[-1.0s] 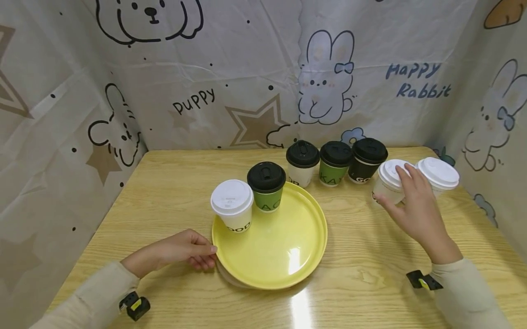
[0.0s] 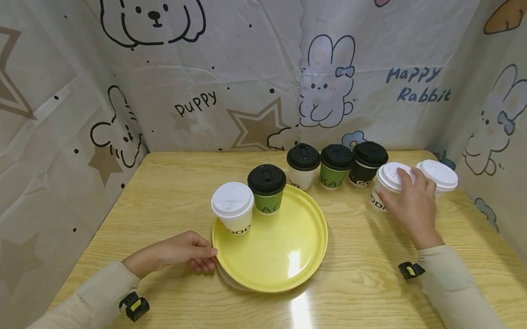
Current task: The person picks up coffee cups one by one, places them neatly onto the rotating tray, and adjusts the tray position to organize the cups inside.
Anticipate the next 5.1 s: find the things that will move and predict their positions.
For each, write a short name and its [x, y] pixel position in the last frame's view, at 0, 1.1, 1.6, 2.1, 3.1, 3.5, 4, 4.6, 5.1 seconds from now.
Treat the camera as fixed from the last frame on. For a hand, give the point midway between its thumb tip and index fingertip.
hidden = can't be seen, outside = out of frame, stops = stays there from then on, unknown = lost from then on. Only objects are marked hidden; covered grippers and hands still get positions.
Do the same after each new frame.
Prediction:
white cup with white lid: [391, 186] [389, 186] [389, 185] [357, 187] [253, 241] [246, 244] [243, 245] stops
right hand: [379, 180] [378, 176] [377, 176] [345, 182] [241, 241] [234, 244] [231, 246] stops

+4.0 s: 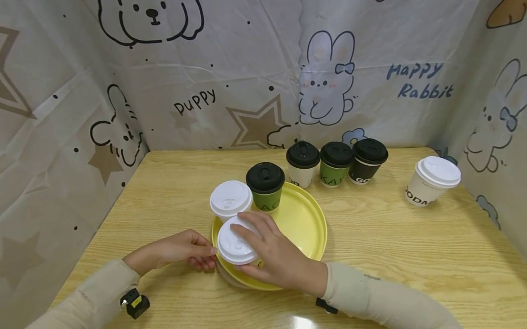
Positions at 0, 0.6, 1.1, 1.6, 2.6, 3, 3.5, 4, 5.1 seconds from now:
white cup with white lid: [232, 204] [232, 204] [232, 204] [232, 204] [232, 203] [235, 201] [245, 191] [249, 190] [249, 189]
green cup with black lid: [266, 187] [266, 187] [266, 187] [266, 187] [266, 187] [269, 187] [283, 189] [288, 191] [288, 191]
white cup with white lid: [241, 243] [239, 243] [239, 244] [240, 244] [241, 242] [238, 241] [231, 227] [230, 222] [230, 222]
right hand: [229, 244] [227, 244] [227, 245] [240, 239] [311, 220] [312, 225] [312, 251] [311, 252] [311, 226]

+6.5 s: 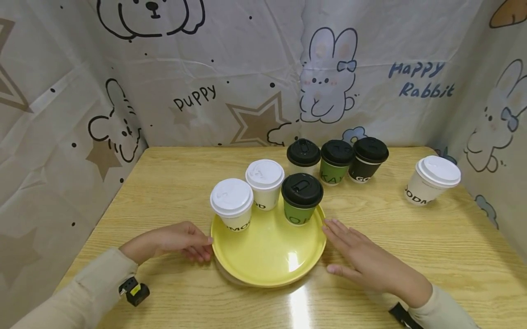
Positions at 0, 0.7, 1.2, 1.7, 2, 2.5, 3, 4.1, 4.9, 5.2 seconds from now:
black cup with black lid: [367, 160] [367, 160] [367, 160] [367, 160] [367, 160] [366, 160] [365, 160] [372, 169] [356, 207] [319, 222]
right hand: [318, 244] [317, 240] [317, 234] [349, 175] [363, 158] [364, 147] [361, 146] [367, 156] [348, 194] [310, 212]

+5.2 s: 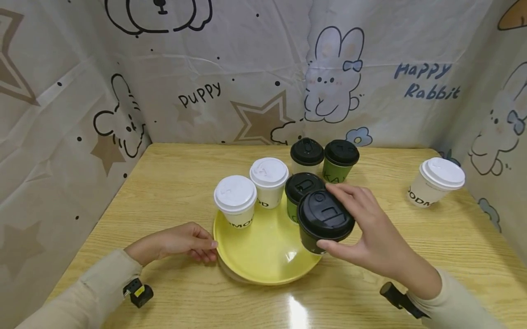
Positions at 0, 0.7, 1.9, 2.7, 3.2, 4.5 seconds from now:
black cup with black lid: [324, 220] [272, 214] stops
right hand: [314, 211] [263, 208] [255, 209] [256, 206] [257, 204] [275, 193]

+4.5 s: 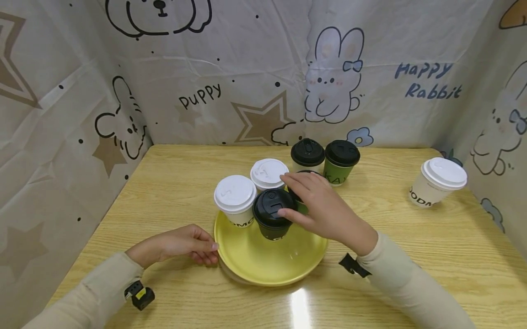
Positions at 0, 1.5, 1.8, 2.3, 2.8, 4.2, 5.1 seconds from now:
white cup with white lid: [437, 182] [437, 182] [437, 182] [437, 182] [435, 181] [362, 203] [271, 253]
right hand: [275, 193] [355, 190] [413, 168] [435, 178] [424, 177] [350, 203] [266, 250]

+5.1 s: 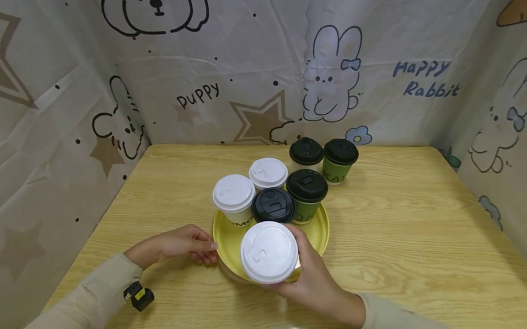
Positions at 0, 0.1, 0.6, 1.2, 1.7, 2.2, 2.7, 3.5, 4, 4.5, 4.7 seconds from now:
white cup with white lid: [269, 252] [264, 253] [257, 255] [230, 241] [223, 238] [222, 237] [222, 236] [233, 240] stops
right hand: [265, 250] [261, 250] [256, 252] [249, 252] [204, 245] [202, 238] [207, 237] [222, 242] [223, 237] stops

